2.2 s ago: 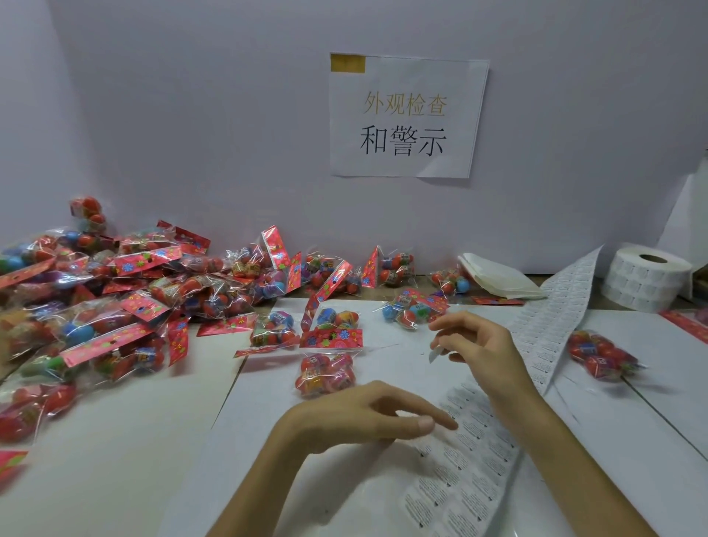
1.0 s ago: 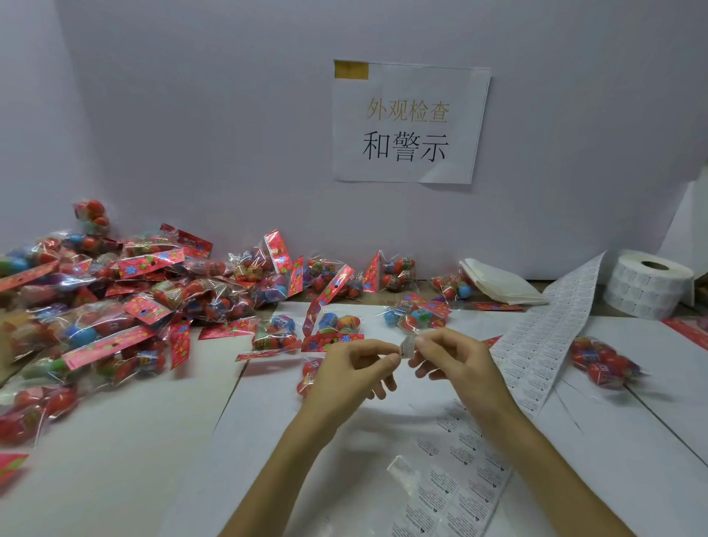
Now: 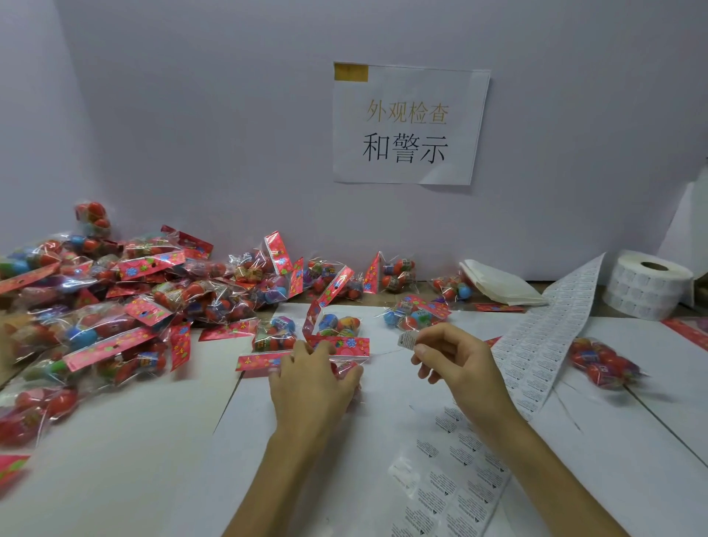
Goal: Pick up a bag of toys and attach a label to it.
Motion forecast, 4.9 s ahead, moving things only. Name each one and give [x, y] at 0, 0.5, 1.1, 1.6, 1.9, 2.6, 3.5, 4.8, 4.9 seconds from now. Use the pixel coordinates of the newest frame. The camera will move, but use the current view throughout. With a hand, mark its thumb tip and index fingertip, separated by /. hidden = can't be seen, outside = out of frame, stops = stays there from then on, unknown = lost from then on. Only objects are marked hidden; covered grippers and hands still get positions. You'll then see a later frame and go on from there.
bag of red toy eggs: [343, 368] [359, 338] [398, 378] [409, 377] [413, 370] [366, 327] [341, 321] [350, 326] [347, 325]
small white warning label: [408, 340] [421, 319] [424, 313] [445, 298] [460, 292] [425, 317] [391, 329] [402, 352] [398, 352]
left hand: [362, 361]/[328, 340] [382, 350]/[343, 310] [390, 335]/[394, 337] [421, 361]/[412, 363] [426, 394]/[418, 378] [392, 344]/[386, 338] [368, 328]/[364, 324] [390, 337]/[376, 328] [385, 335]/[371, 328]
right hand: [416, 348]/[412, 343] [401, 353]/[423, 319] [409, 352]/[422, 319] [429, 333]/[448, 300] [435, 325]/[457, 294] [413, 342]/[429, 317] [399, 358]/[391, 335] [406, 352]/[410, 353] [403, 355]/[407, 357]

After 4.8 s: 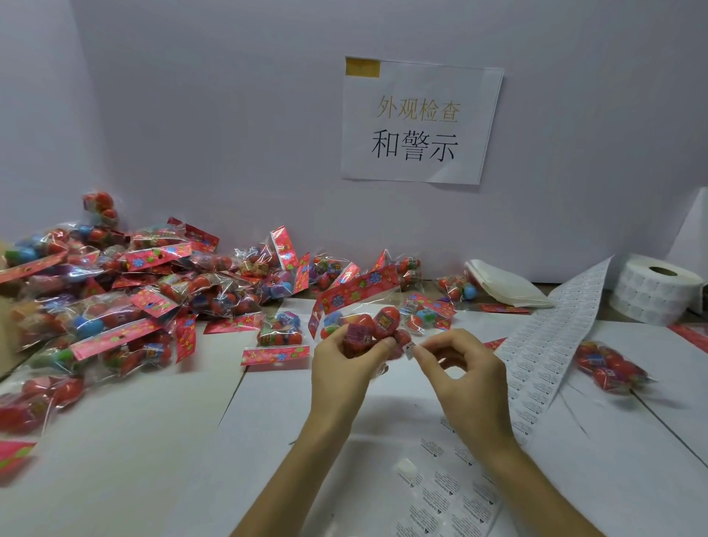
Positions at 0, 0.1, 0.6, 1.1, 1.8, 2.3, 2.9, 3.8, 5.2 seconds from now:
bag of red toy eggs: [366, 321] [363, 320] [357, 319] [368, 320] [379, 324] [382, 325] [384, 326] [380, 325] [411, 342]
small white warning label: [409, 350] [405, 350] [387, 360] [411, 350] [414, 349] [417, 348] [410, 351] [407, 349] hidden
left hand: [397, 334]/[384, 325] [393, 333]/[379, 325] [381, 330]/[371, 323] [390, 328]/[386, 326] [401, 337]/[391, 333] [401, 337]/[397, 334] [389, 324]/[384, 327] [415, 359]/[395, 332] [404, 351]/[374, 316]
right hand: [414, 350]/[418, 351] [410, 353]/[414, 355] [399, 365]/[406, 366] [409, 352]/[421, 351] [407, 352]/[425, 343] [408, 346]/[416, 337] [427, 332]/[410, 343] [413, 344]/[412, 337] [436, 340]/[433, 333]

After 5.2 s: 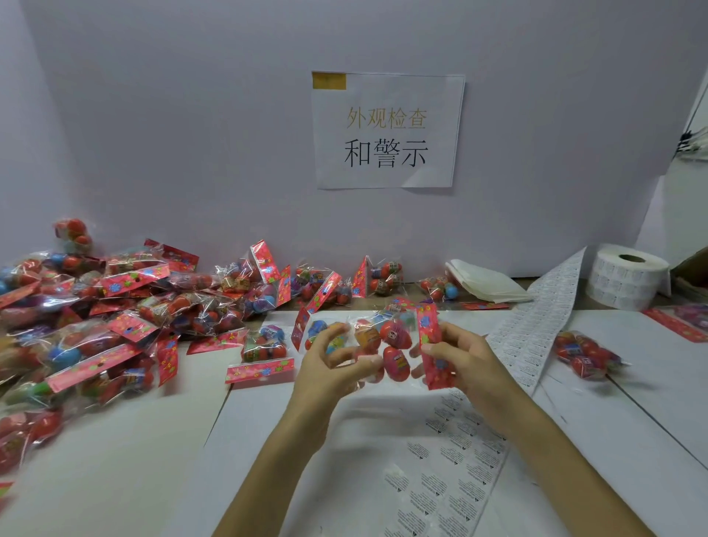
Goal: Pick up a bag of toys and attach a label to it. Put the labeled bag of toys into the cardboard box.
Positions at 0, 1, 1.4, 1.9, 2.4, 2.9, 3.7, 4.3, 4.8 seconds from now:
bag of red toy eggs: [393, 347] outside hidden hidden hidden hidden hidden hidden hidden
bag of multicolored toy eggs: [263, 351] [263, 351] [263, 351] [280, 341] [355, 362] [386, 392] [389, 367] [377, 371] [397, 368]
left hand: [384, 356]/[354, 324] [378, 354]/[370, 340] [354, 364]/[338, 320] [277, 345]/[280, 341] [347, 328]/[344, 324] [380, 345]/[372, 327] [379, 344]/[387, 347] [366, 354]/[374, 352] [396, 351]/[394, 359]
right hand: [415, 343]/[412, 337] [567, 303]/[566, 294] [418, 344]/[413, 332] [410, 359]/[400, 353] [390, 366]/[384, 350] [390, 367]/[384, 366] [405, 357]/[403, 355] [395, 362]/[392, 360] [413, 350]/[413, 360]

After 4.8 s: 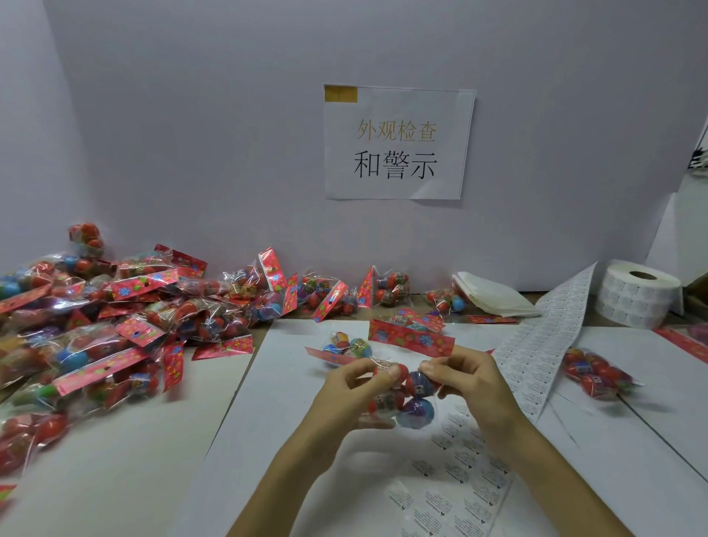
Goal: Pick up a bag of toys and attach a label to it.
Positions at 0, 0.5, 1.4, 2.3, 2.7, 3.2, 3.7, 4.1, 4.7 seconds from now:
bag of multicolored toy eggs: [403, 382] [388, 377] [401, 370] [384, 349] [384, 350] [405, 347] [367, 361] [354, 369] [371, 391]
left hand: [403, 364]/[400, 372] [383, 364]/[387, 364] [391, 361]/[382, 355] [372, 347]/[363, 339] [369, 345]/[360, 338] [404, 356]/[393, 340] [344, 365]/[343, 340] [345, 369]/[321, 325] [385, 406]/[379, 377]
right hand: [420, 363]/[419, 373] [400, 367]/[395, 368] [423, 352]/[408, 356] [412, 350]/[400, 360] [416, 344]/[396, 358] [407, 365]/[421, 356] [408, 384]/[402, 362] [433, 466]/[406, 432] [411, 431]/[409, 408]

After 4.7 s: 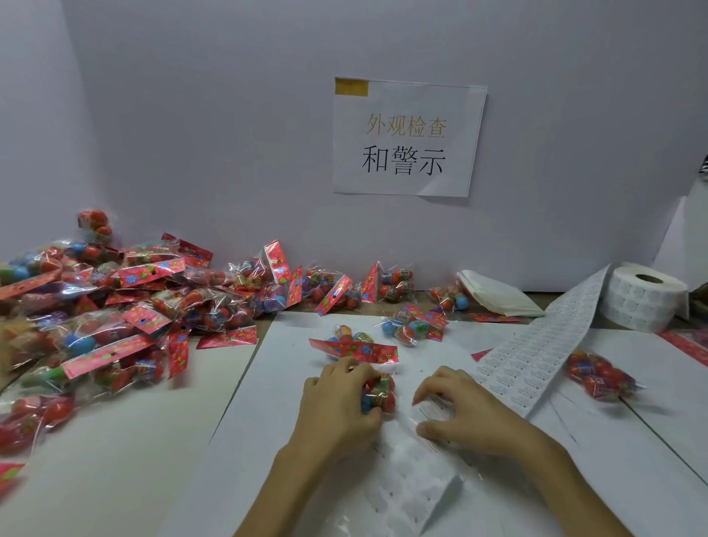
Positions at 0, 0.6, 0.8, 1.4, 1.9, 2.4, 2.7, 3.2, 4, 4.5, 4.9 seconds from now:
bag of multicolored toy eggs: [374, 384] [365, 413] stops
small white warning label: hidden hidden hidden [405, 381] [406, 376] [404, 377] [401, 383] [391, 392] [410, 356] stops
long strip of white labels: [509, 382] [483, 424] [470, 412] [447, 393] [440, 412] [435, 399] [431, 411] [429, 400] [490, 380] stops
left hand: [388, 400]/[382, 371] [436, 403]/[429, 385] [429, 407]/[430, 408] [410, 376]/[431, 378] [406, 369]/[417, 378] [397, 367]/[416, 367] [396, 354]/[401, 380] [391, 364]/[398, 388] [404, 346]/[413, 351] [411, 360]/[416, 366] [412, 363]/[420, 365]
right hand: [412, 425]/[410, 402] [439, 392]/[433, 388] [444, 378]/[442, 376] [402, 382]/[408, 379] [407, 376]/[408, 369] [404, 379]/[405, 371] [402, 385]/[399, 376] [391, 399]/[391, 389] [427, 354]/[413, 348] [418, 354]/[413, 344] [414, 362]/[413, 357]

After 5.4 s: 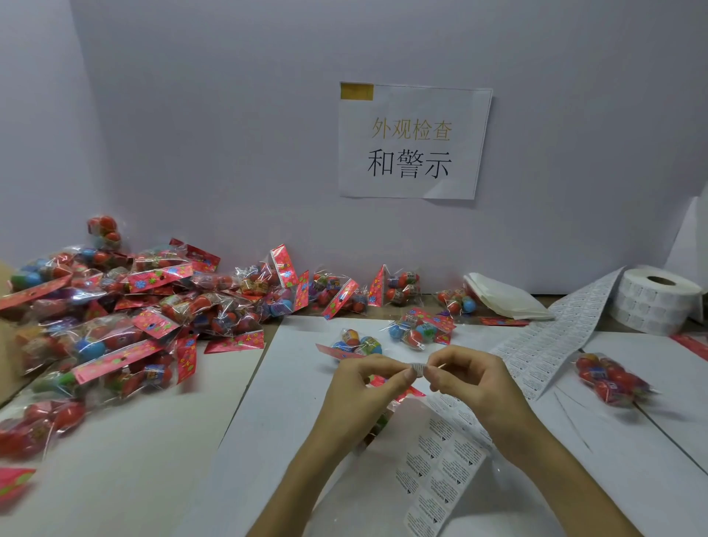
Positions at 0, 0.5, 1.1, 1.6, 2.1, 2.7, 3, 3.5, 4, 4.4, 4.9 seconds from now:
bag of multicolored toy eggs: [383, 414] [370, 408] [370, 401] [392, 357] [378, 350] [357, 335] [348, 334] [345, 335] [333, 332] stops
small white warning label: [418, 369] [414, 337] [400, 336] [438, 315] [428, 317] [422, 321] [396, 337] [388, 342] [379, 343] [371, 344] [369, 337]
left hand: [415, 364]/[422, 364] [370, 368]/[342, 357] [380, 381]/[360, 344] [407, 364]/[388, 337] [388, 372]/[383, 352] [388, 348]/[373, 335] [381, 342]/[369, 329] [386, 347]/[369, 331] [379, 343]/[355, 329] [371, 339]/[345, 327] [372, 344]/[354, 329]
right hand: [424, 370]/[421, 370] [406, 385]/[410, 340] [391, 403]/[400, 335] [408, 371]/[429, 322] [405, 373]/[427, 321] [434, 357]/[425, 330] [425, 366]/[397, 346] [416, 370]/[389, 351] [405, 379]/[378, 351] [395, 386]/[373, 347] [426, 358]/[416, 339]

